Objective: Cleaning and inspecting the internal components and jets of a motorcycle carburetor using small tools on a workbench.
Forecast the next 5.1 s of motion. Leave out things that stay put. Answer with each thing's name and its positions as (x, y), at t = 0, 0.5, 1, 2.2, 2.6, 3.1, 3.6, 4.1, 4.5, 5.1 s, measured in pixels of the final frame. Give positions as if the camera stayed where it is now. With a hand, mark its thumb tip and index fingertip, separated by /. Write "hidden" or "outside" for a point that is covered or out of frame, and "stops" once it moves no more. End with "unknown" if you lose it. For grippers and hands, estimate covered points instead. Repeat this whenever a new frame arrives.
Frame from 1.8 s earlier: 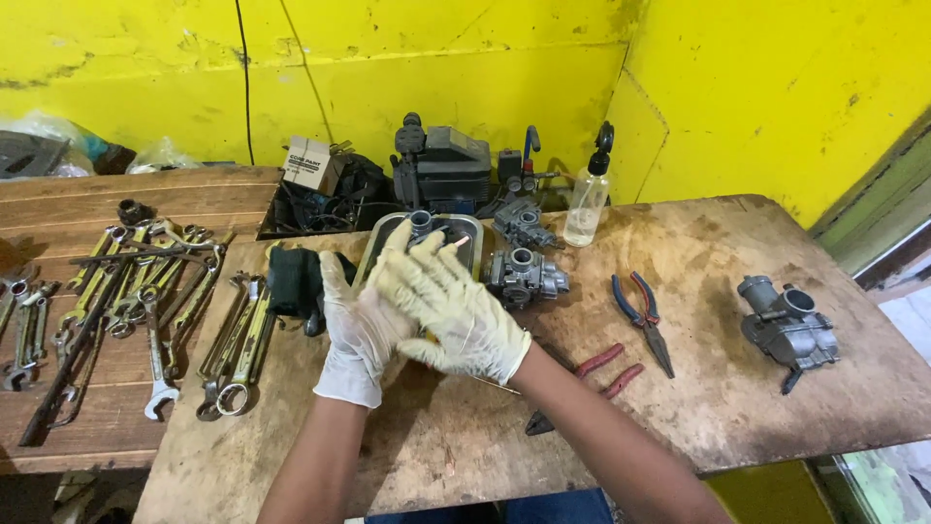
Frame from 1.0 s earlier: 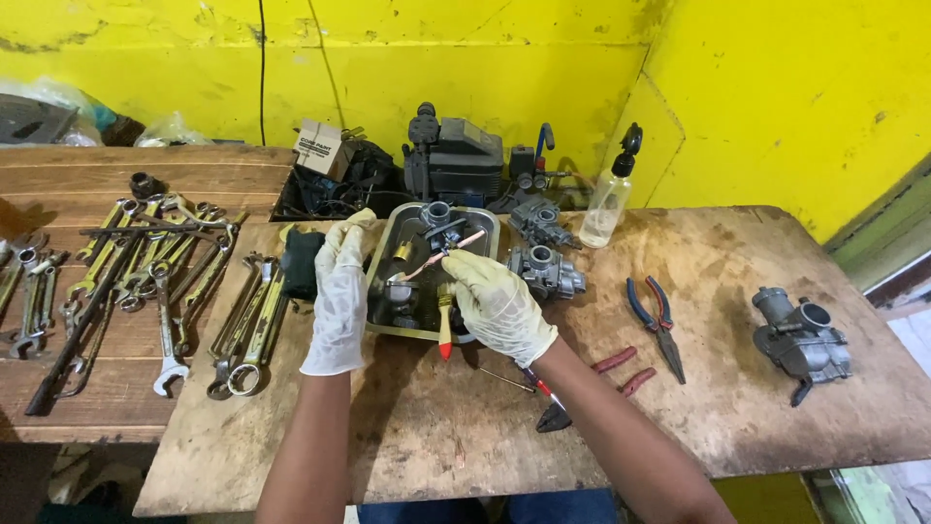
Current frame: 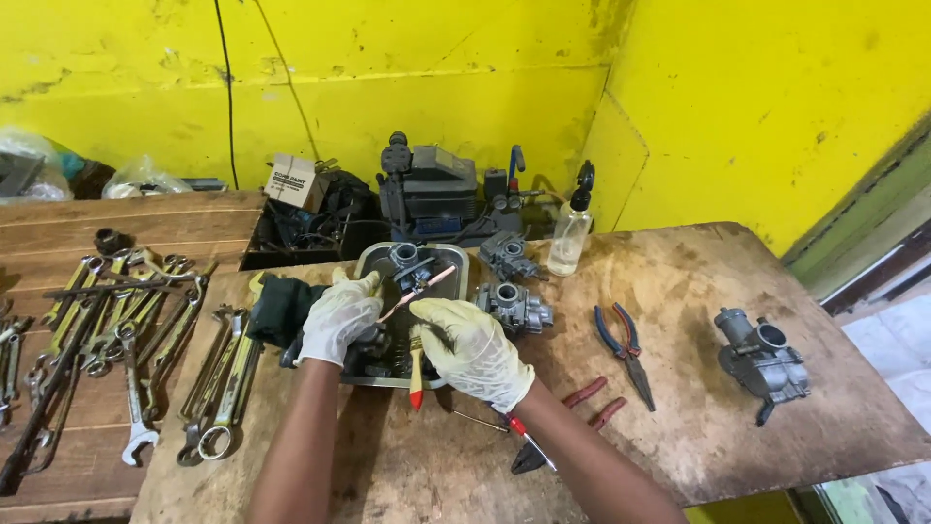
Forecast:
left hand: (383, 291)/(374, 261) (388, 289)/(382, 260) (382, 296)/(379, 268) (372, 297)/(377, 286) (386, 297)/(385, 291) (396, 292)/(391, 292) (401, 288)/(394, 297) (388, 284)/(385, 303) (399, 277)/(395, 303) (425, 288)/(415, 301)
right hand: (422, 329)/(412, 311) (423, 328)/(413, 311) (424, 327)/(414, 311) (422, 326)/(411, 310) (420, 327)/(411, 310) (421, 327)/(412, 309) (420, 326)/(412, 310) (413, 322)/(404, 301) (400, 316)/(391, 263) (386, 307)/(391, 284)

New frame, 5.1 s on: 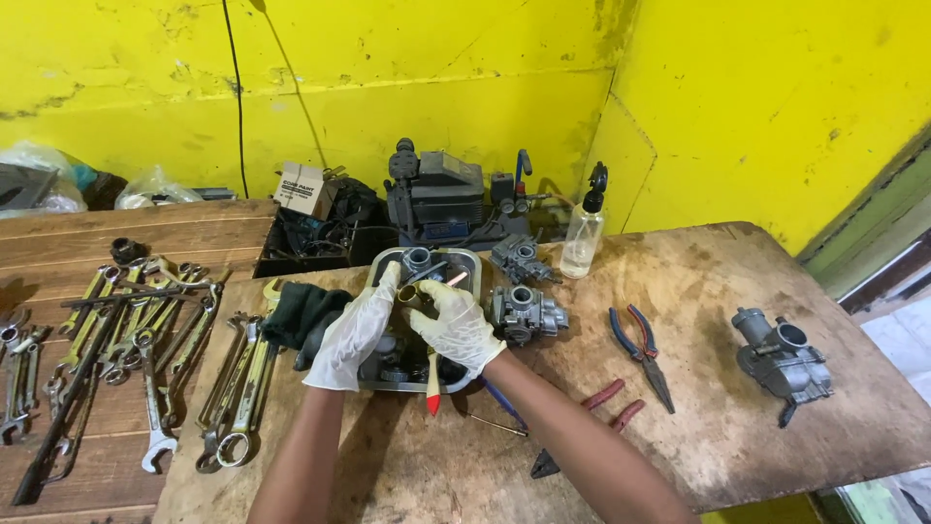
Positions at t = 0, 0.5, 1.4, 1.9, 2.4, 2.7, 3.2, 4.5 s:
brass carburetor throttle slide: (412, 295) (408, 291) (392, 304) (406, 275) (400, 269) (390, 273) (389, 267) (405, 271)
small paintbrush with red-tipped handle: (432, 378) (432, 378) (433, 349) (432, 304) (430, 302) (416, 317) (414, 312) (448, 280)
left hand: (443, 292)/(432, 305) (444, 300)/(434, 296) (400, 287)/(404, 300) (414, 255)/(419, 271) (396, 254)/(399, 272) (406, 255)/(407, 281) (390, 250)/(396, 275) (426, 280)/(427, 269)
right hand: (402, 311)/(407, 289) (412, 298)/(412, 282) (432, 351)/(422, 339) (429, 317)/(432, 316) (424, 303)/(422, 298) (411, 322)/(407, 319) (408, 317)/(403, 314) (435, 281)/(439, 277)

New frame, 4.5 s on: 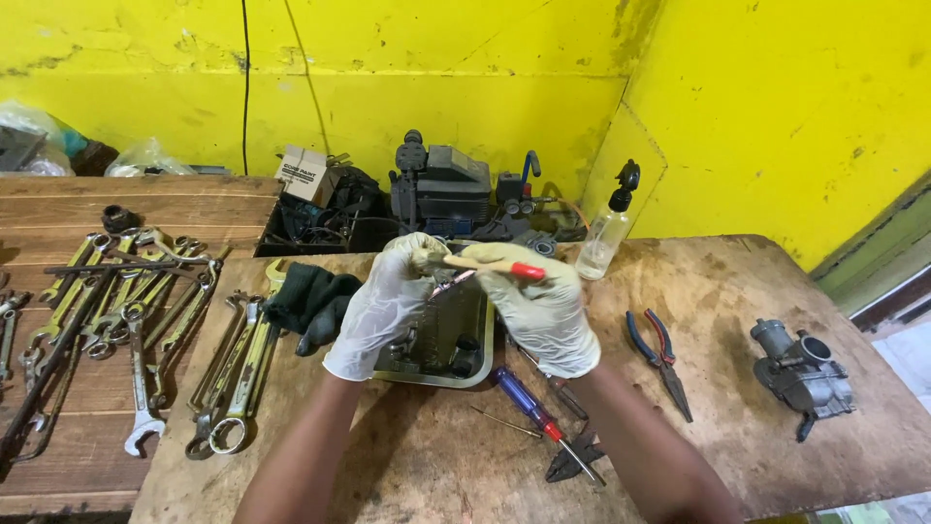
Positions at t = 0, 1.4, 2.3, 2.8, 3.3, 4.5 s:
brass carburetor throttle slide: (425, 258) (393, 250) (433, 269) (424, 270) (405, 268) (433, 281)
small paintbrush with red-tipped handle: (484, 265) (446, 319) (488, 271) (519, 262) (449, 320) (450, 350)
left hand: (446, 268)/(449, 257) (432, 245)/(425, 239) (451, 275)/(463, 257) (455, 260)/(454, 253) (456, 253)/(445, 250) (475, 280)/(468, 265)
right hand: (466, 267)/(471, 262) (447, 322)/(448, 317) (465, 272)/(470, 273) (497, 256)/(495, 261) (445, 324)/(447, 319) (456, 306)/(441, 292)

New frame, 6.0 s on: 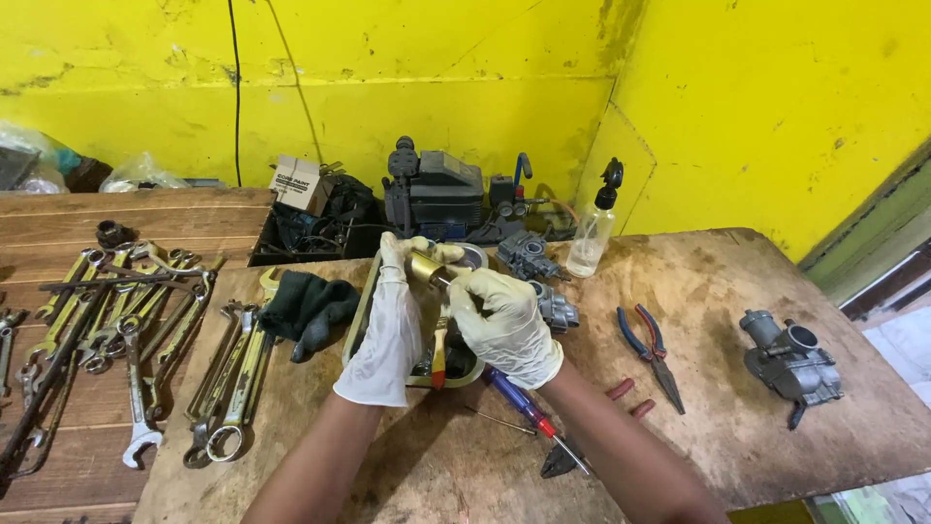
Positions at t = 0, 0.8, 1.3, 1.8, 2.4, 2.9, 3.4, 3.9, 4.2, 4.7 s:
brass carburetor throttle slide: (429, 271) (450, 259) (455, 259) (457, 266) (461, 260) (447, 249) stops
left hand: (422, 240)/(435, 239) (445, 240)/(429, 249) (452, 243)/(442, 250) (449, 246)/(441, 250) (464, 256)/(456, 250) (437, 248)/(431, 242) (445, 254)/(441, 249) (449, 253)/(442, 243) (447, 252)/(441, 241) (457, 257)/(442, 241)
right hand: (454, 285)/(456, 303) (469, 269)/(474, 279) (473, 273)/(475, 273) (475, 274)/(478, 273) (478, 267)/(480, 264) (465, 252)/(458, 256) (468, 252)/(468, 255) (471, 249)/(473, 262) stops

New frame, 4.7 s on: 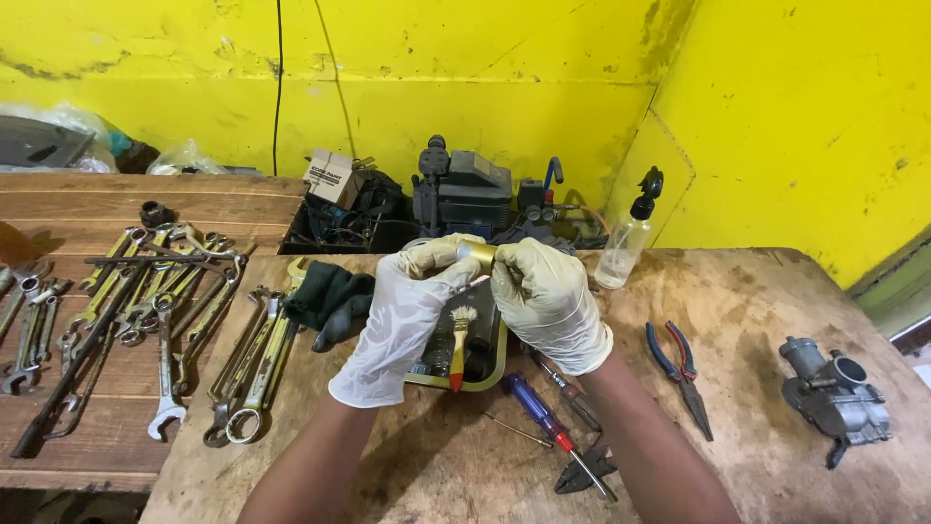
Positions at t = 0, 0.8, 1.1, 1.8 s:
right hand: (501, 260)/(495, 267) (502, 260)/(499, 270) (501, 263)/(500, 270) (481, 267)/(474, 264)

